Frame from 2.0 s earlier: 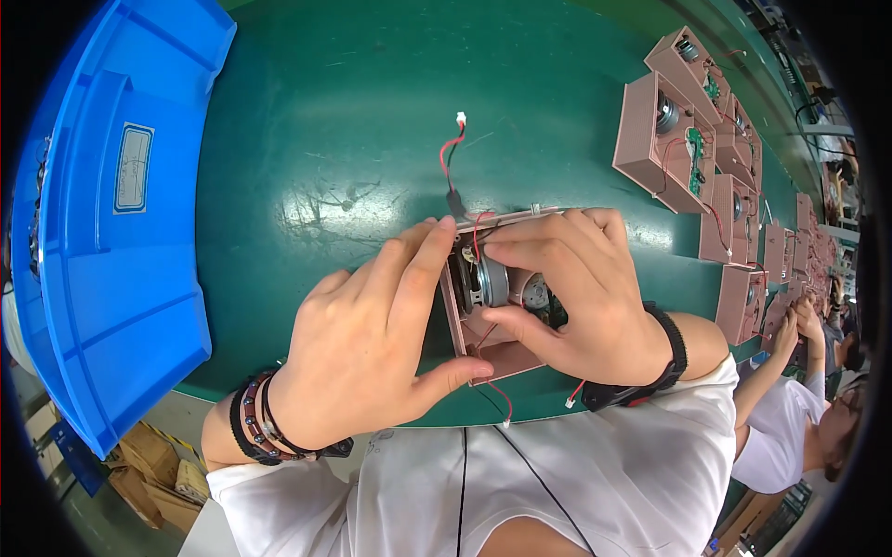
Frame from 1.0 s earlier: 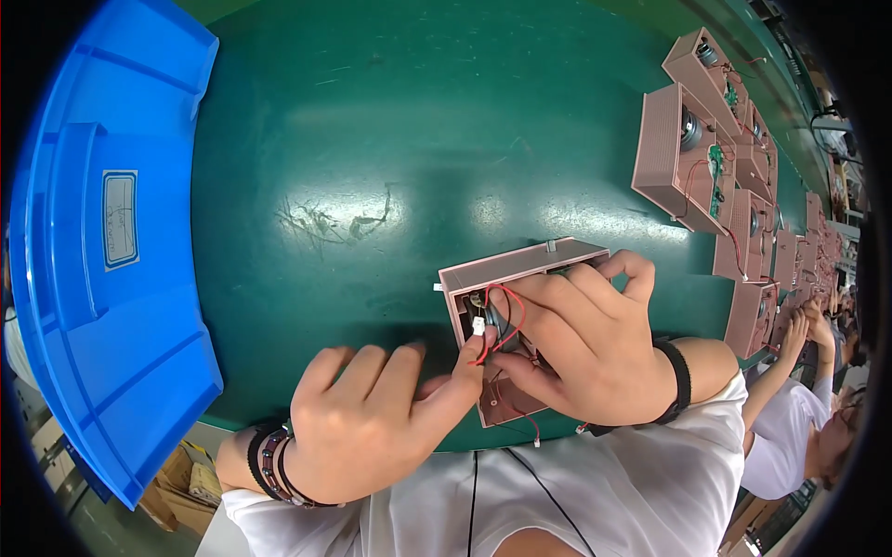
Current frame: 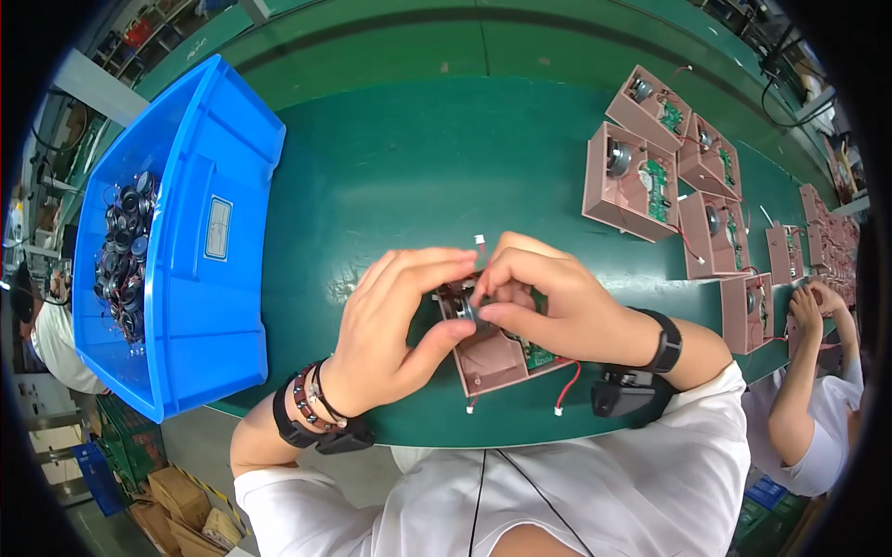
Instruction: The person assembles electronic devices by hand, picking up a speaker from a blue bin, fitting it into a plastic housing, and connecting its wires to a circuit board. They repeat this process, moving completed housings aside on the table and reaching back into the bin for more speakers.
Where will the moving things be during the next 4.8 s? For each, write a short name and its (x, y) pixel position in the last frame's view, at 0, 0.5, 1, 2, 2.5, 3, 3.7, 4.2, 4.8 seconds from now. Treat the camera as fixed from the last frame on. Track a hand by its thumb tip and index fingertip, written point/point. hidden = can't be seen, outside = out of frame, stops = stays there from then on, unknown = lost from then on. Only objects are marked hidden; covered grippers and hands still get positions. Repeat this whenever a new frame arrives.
left hand: (466, 309)/(471, 279) (466, 290)/(461, 286) (463, 311)/(468, 314) (458, 328)/(443, 263) (459, 330)/(447, 272) stops
right hand: (487, 319)/(493, 302) (501, 285)/(506, 263) (498, 313)/(501, 307) (515, 291)/(523, 278) (516, 295)/(532, 280) (525, 288)/(533, 283) (517, 286)/(518, 286) (516, 291)/(520, 279) (529, 320)/(524, 303)

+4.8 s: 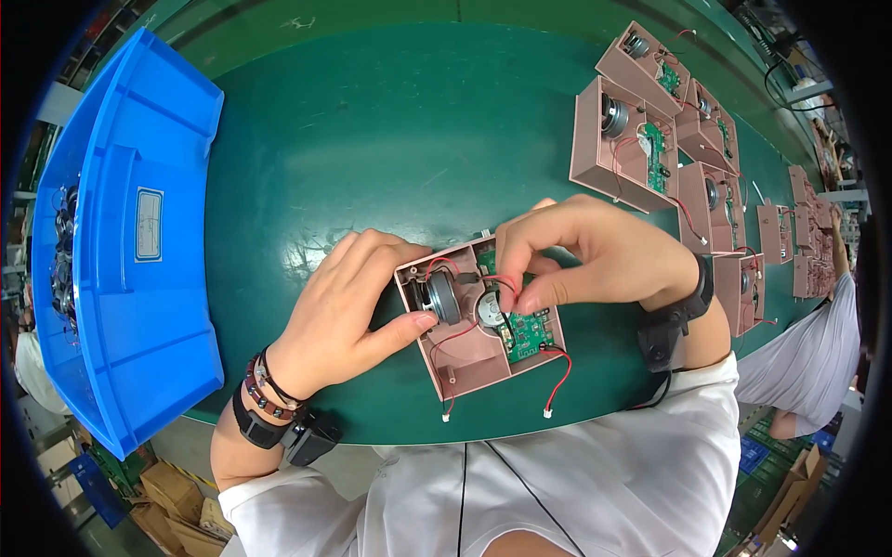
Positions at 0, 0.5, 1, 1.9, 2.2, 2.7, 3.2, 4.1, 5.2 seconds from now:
pink plastic housing with circuit board: (479, 317) (481, 318) (481, 319) (481, 322) (478, 315) (471, 296) (472, 281) (392, 161) (560, 44)
round speaker with red and black wires: (439, 297) (440, 299) (441, 300) (439, 301) (440, 294) (436, 284) (436, 264) (355, 151) (534, 25)
pink plastic housing with circuit board: (644, 67) (644, 67) (644, 67) (644, 67) (644, 67) (644, 67) (644, 67) (644, 67) (630, 82)
right hand: (518, 318)/(511, 298) (502, 275)/(512, 276) (509, 277)/(519, 267) (503, 268)/(506, 265) (491, 255)/(489, 248) (478, 257)/(488, 249) (480, 244)/(491, 233) (647, 119)/(651, 97) (662, 86)/(670, 81)

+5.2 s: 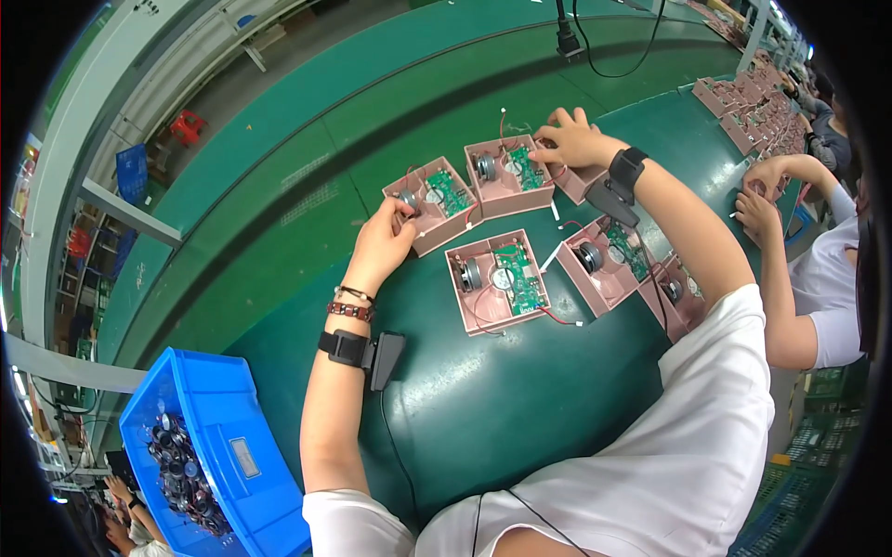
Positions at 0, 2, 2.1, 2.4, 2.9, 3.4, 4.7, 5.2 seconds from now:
pink plastic housing with circuit board: (432, 205) (454, 229) (454, 230) (456, 231) (455, 228) (443, 218) stops
round speaker with red and black wires: (406, 205) hidden hidden hidden hidden (419, 217) stops
pink plastic housing with circuit board: (509, 175) (542, 169) stops
pink plastic housing with circuit board: (576, 168) (607, 155) stops
left hand: (412, 222)/(408, 214) (435, 200)/(429, 199) (435, 200)/(429, 199) (433, 199)/(427, 198) (432, 206)/(433, 201) (461, 253)/(457, 236) (452, 301)/(456, 280) (464, 304)/(467, 289)
right hand: (531, 162)/(540, 142) (447, 194)/(446, 188) (448, 195)/(446, 189) (449, 195)/(444, 192) (456, 198)/(445, 196) (537, 214)/(519, 195) (756, 290)/(752, 285) (733, 252)/(729, 244)

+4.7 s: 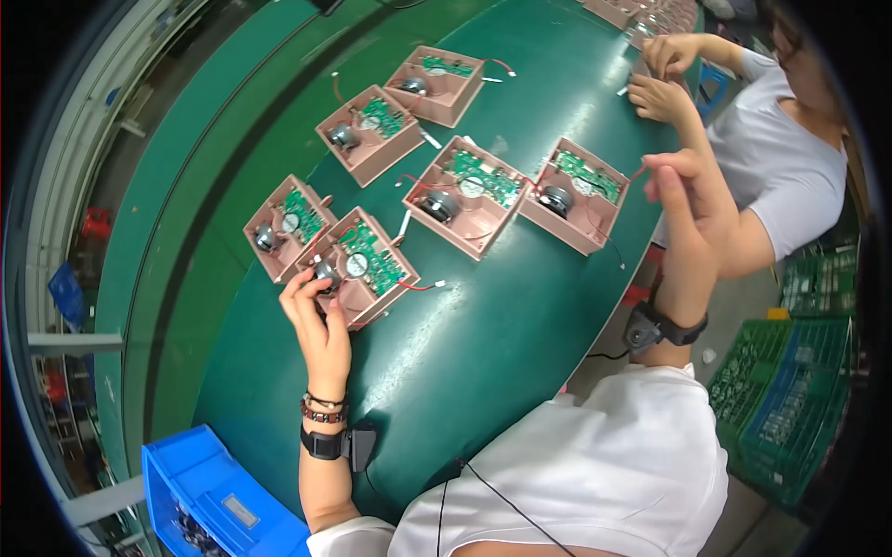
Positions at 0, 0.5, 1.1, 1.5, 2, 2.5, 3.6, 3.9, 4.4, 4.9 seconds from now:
pink plastic housing with circuit board: (351, 269) (355, 272) (357, 268) (354, 268) (357, 270) (364, 282) (383, 254) (388, 242) (367, 271) (367, 271)
pink plastic housing with circuit board: (467, 196) (467, 196) (467, 196) (467, 196) (467, 196) (467, 196) (461, 176) (456, 172) (432, 195) (432, 195)
left hand: (329, 302)/(322, 282) (340, 300)/(335, 286) (347, 295)/(339, 282) (347, 297)/(340, 285) (347, 297)/(334, 277) (364, 309)/(344, 290) (398, 304)/(354, 268) (401, 291)/(363, 254) (234, 333)/(221, 329) outside
right hand: (654, 166)/(645, 161) (593, 131)/(586, 123) (422, 51)/(416, 38) (469, 10)/(465, 13) (465, 235)/(448, 206) (505, 298)/(476, 260) (475, 256)/(473, 222) (464, 220)/(464, 195) (399, 410)/(387, 405) (262, 408)/(260, 404)

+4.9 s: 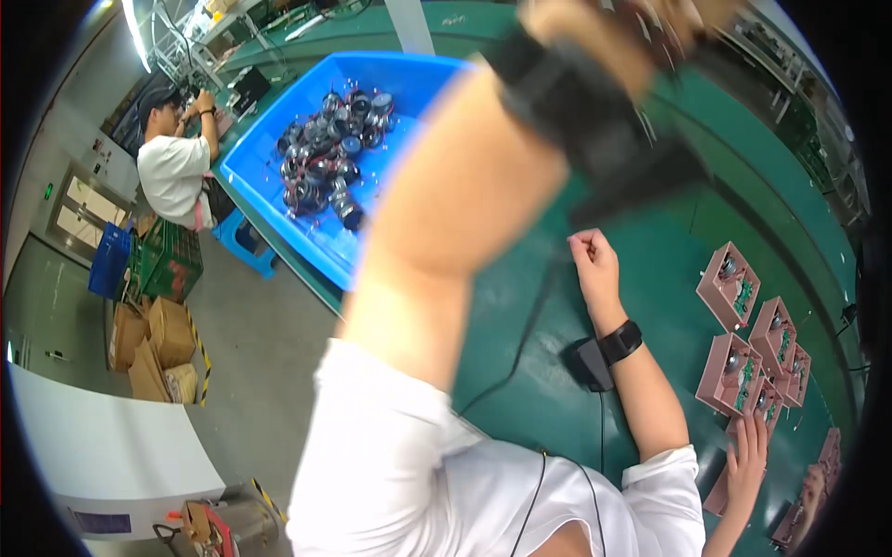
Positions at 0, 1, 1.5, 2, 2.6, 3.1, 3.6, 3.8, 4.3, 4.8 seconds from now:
round speaker with red and black wires: hidden hidden hidden (392, 215) (394, 180) (431, 157) (438, 138) stops
round speaker with red and black wires: hidden (489, 153) (489, 153) (489, 153) (489, 153) (489, 153) (489, 153) (491, 156) (480, 145) (469, 133)
left hand: (522, 86)/(543, 62) (334, 239)/(349, 223) (363, 238)/(366, 224) (369, 233)/(379, 219) (389, 189)/(410, 175) (423, 174)/(430, 154) (448, 139)/(448, 120) (487, 165)/(497, 148) (489, 173)/(504, 155) (477, 159)/(493, 150)
right hand: (577, 240)/(581, 239) (591, 301)/(593, 302) (592, 303)/(592, 302) unknown

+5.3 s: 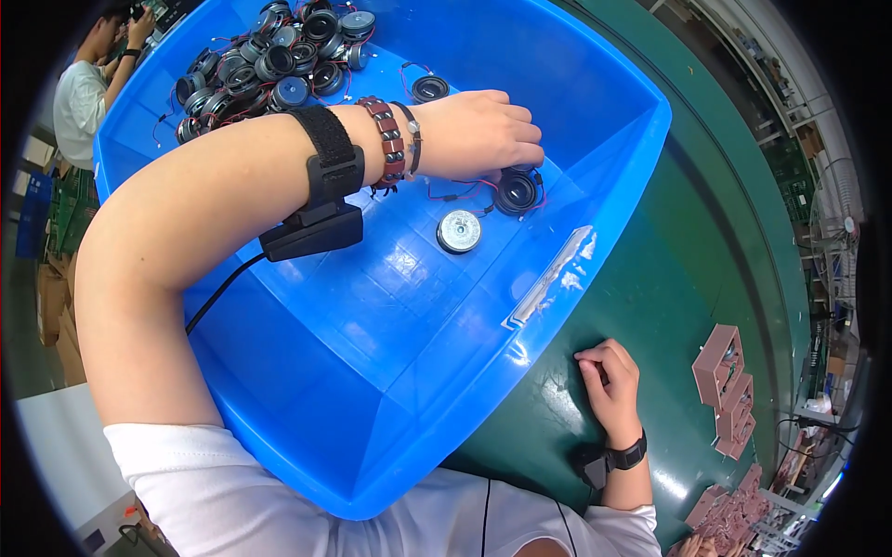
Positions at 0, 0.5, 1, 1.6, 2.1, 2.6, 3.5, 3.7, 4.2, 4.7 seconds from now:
round speaker with red and black wires: (520, 156) hidden hidden (518, 153) (526, 162) (538, 166) (531, 180) stops
round speaker with red and black wires: (514, 191) (515, 205) (507, 205) (507, 205) (507, 205) (511, 193) (496, 210) (482, 207) (489, 208) (494, 232)
left hand: (494, 164)/(523, 163) (505, 191)/(540, 201) (470, 197)/(520, 181) (502, 180)/(509, 144) (529, 190)/(526, 138) (536, 179)/(555, 167) (524, 196)/(505, 163) (512, 205)/(497, 185) (492, 213)/(465, 181) (473, 257)/(467, 206)

